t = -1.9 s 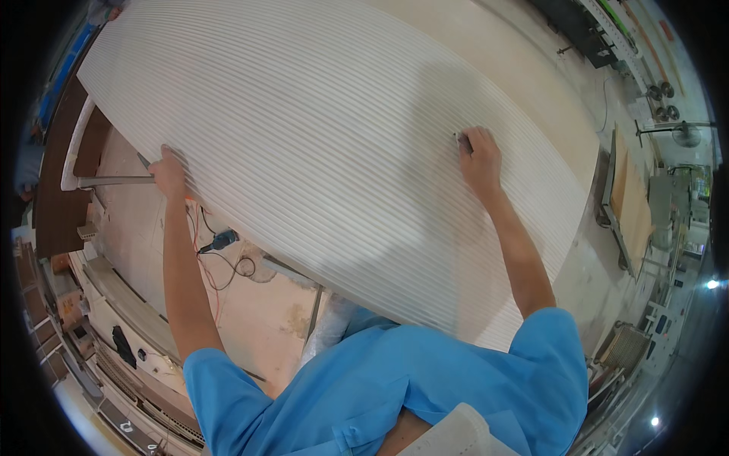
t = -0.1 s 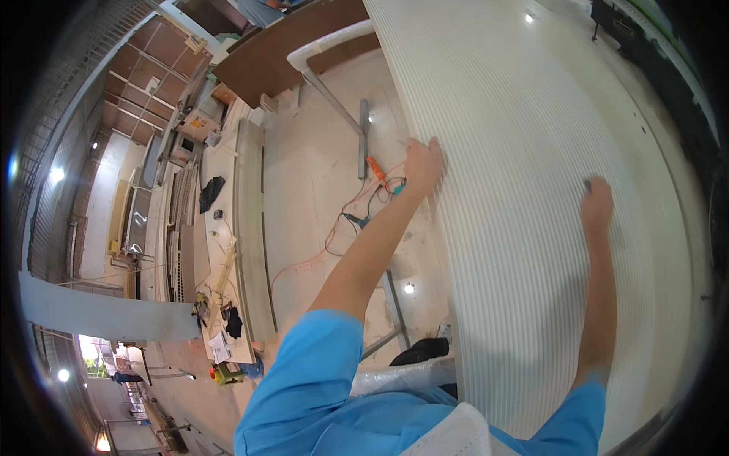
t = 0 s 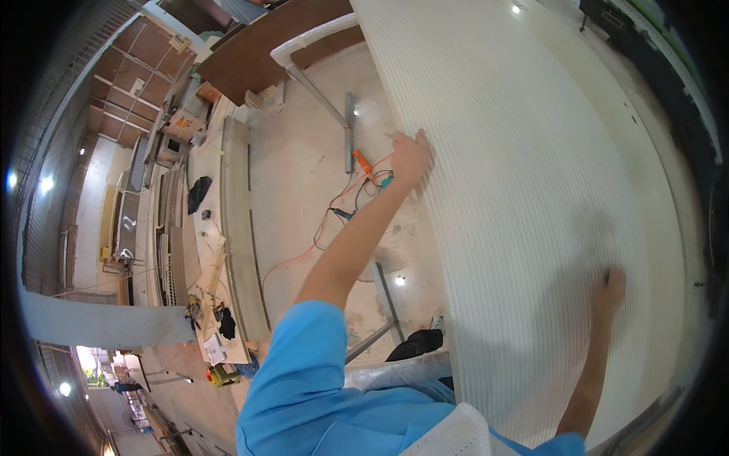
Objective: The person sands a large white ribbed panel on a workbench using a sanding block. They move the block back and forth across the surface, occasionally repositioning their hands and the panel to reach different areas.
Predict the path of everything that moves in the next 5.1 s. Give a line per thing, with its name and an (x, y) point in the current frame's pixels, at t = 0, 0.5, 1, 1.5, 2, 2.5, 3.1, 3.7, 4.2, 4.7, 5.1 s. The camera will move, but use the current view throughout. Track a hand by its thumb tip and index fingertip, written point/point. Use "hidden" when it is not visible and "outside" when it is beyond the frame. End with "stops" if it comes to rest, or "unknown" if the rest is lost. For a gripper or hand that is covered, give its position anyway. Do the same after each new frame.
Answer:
folded reddish-brown sandpaper: (606, 276) (574, 154) (601, 332) (606, 330) (552, 116) (608, 338) (592, 236) (608, 281) (577, 170) (581, 179) (602, 262)
left hand: (422, 132)/(401, 140) (422, 134)/(399, 136) (404, 121)/(375, 128) (403, 121)/(377, 133) (409, 126)/(385, 133) stops
right hand: (605, 272)/(609, 265) (579, 165)/(581, 158) (600, 333)/(605, 328) (605, 327)/(608, 326) (557, 133)/(557, 130) (606, 332)/(610, 326) (593, 241)/(595, 235) (607, 279)/(610, 274) (582, 182)/(580, 177) (584, 191)/(584, 186) (600, 259)/(601, 253)

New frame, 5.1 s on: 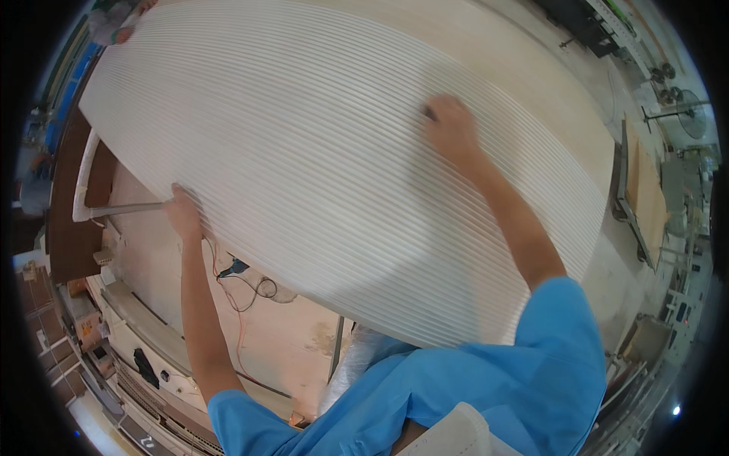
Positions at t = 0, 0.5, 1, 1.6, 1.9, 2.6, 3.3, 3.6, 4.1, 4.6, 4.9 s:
folded reddish-brown sandpaper: (429, 113) (445, 108) (361, 70) (273, 41) (443, 114) (335, 58) (407, 88) (302, 50) (492, 131) (277, 34) (482, 129)
right hand: (425, 113)/(420, 107) (442, 107)/(440, 102) (370, 76)/(364, 71) (293, 47)/(290, 45) (437, 113)/(436, 104) (348, 61)/(347, 59) (410, 92)/(405, 89) (320, 56)/(318, 54) (489, 135)/(488, 129) (295, 42)/(293, 41) (472, 126)/(469, 117)

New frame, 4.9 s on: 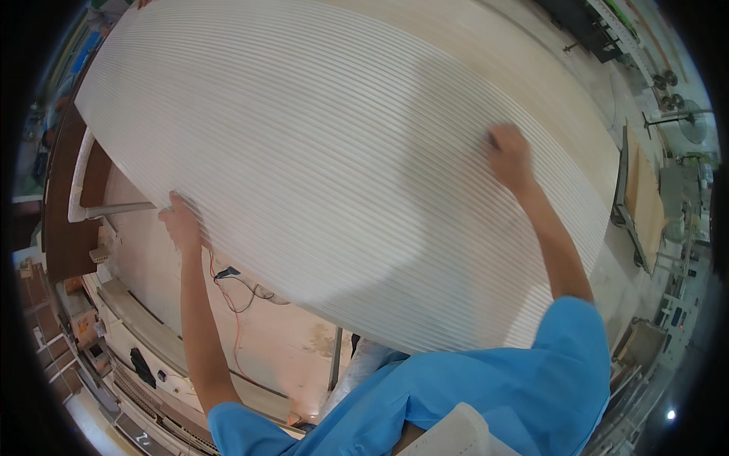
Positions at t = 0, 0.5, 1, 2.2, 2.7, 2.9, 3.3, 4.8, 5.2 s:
folded reddish-brown sandpaper: (492, 139) (288, 37) (501, 137) (320, 43) (530, 151) (507, 140) (290, 27) (457, 94) (317, 30)
right hand: (482, 136)/(479, 126) (309, 45)/(307, 43) (496, 133)/(496, 130) (340, 55)/(337, 50) (520, 152)/(520, 146) (501, 137)/(502, 133) (307, 35)/(305, 32) (454, 95)/(455, 88) (336, 37)/(334, 35)

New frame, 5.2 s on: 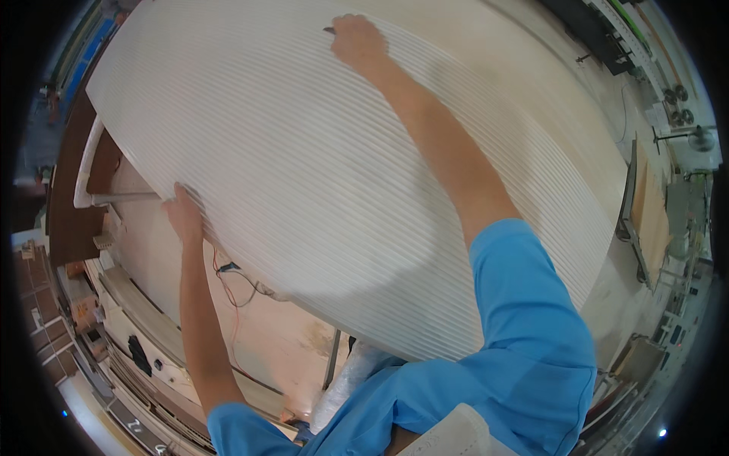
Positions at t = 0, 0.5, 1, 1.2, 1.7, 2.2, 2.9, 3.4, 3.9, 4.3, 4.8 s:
folded reddish-brown sandpaper: (330, 31) (496, 127) (433, 85) (522, 146) (476, 101) (402, 60) (318, 29) (513, 124) (373, 36) (479, 103) (344, 27)
left hand: (178, 182)/(171, 203) (179, 184)/(173, 203) (178, 182)/(172, 200) (177, 182)/(171, 201) (179, 185)/(176, 203) (177, 183)/(172, 200) (176, 186)/(167, 202) (259, 83)/(233, 75) (249, 78)/(224, 75) stops
right hand: (349, 38)/(347, 36) (493, 127)/(490, 121) (436, 89)/(430, 83) (515, 145)/(516, 140) (474, 103)/(472, 95) (411, 66)/(404, 61) (338, 36)/(335, 34) (506, 127)/(508, 123) (384, 45)/(383, 42) (477, 106)/(474, 97) (366, 37)/(363, 36)

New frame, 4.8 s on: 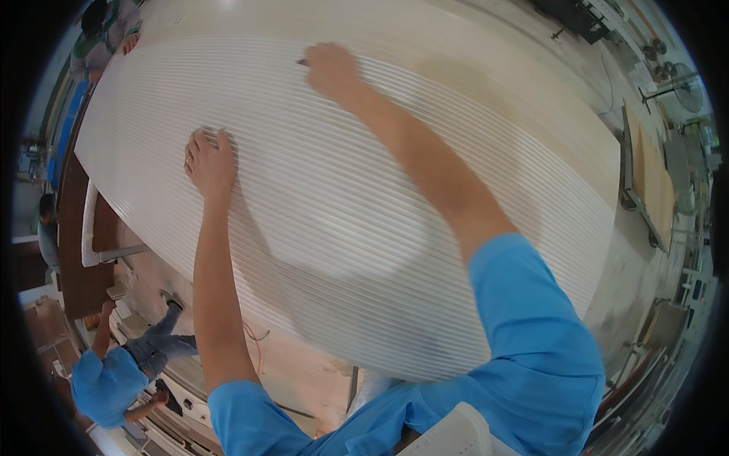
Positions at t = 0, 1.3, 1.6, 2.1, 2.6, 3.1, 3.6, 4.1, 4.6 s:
folded reddish-brown sandpaper: (303, 62) (336, 73) (397, 79) (389, 79) (511, 145) (479, 117) (346, 66) (485, 116) (294, 51)
right hand: (326, 68)/(324, 67) (352, 77)/(347, 74) (397, 89)/(393, 83) (397, 88)/(394, 83) (503, 143)/(501, 137) (475, 117)/(473, 112) (359, 71)/(354, 68) (482, 116)/(482, 109) (317, 52)/(313, 51)

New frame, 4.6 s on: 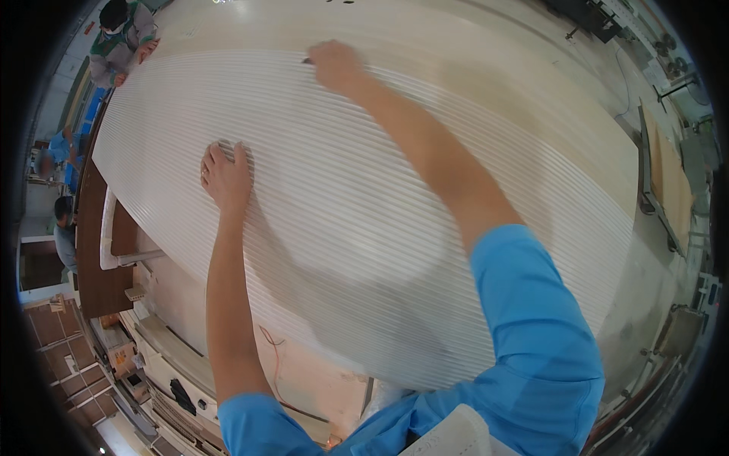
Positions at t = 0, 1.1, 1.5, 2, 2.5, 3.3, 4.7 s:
folded reddish-brown sandpaper: (308, 62) (317, 57) (529, 125) (299, 48) (526, 166) (471, 268) (305, 451)
left hand: (238, 146)/(214, 145) (240, 145)/(215, 144) (240, 144)/(217, 143) (241, 144)/(217, 143) (260, 145)/(238, 140) (466, 364)/(445, 352) (299, 453)/(307, 445)
right hand: (330, 62)/(327, 61) (336, 60)/(330, 59) (524, 127)/(524, 123) (317, 51)/(315, 48) (513, 155)/(517, 164) (456, 261)/(451, 260) (290, 449)/(290, 445)

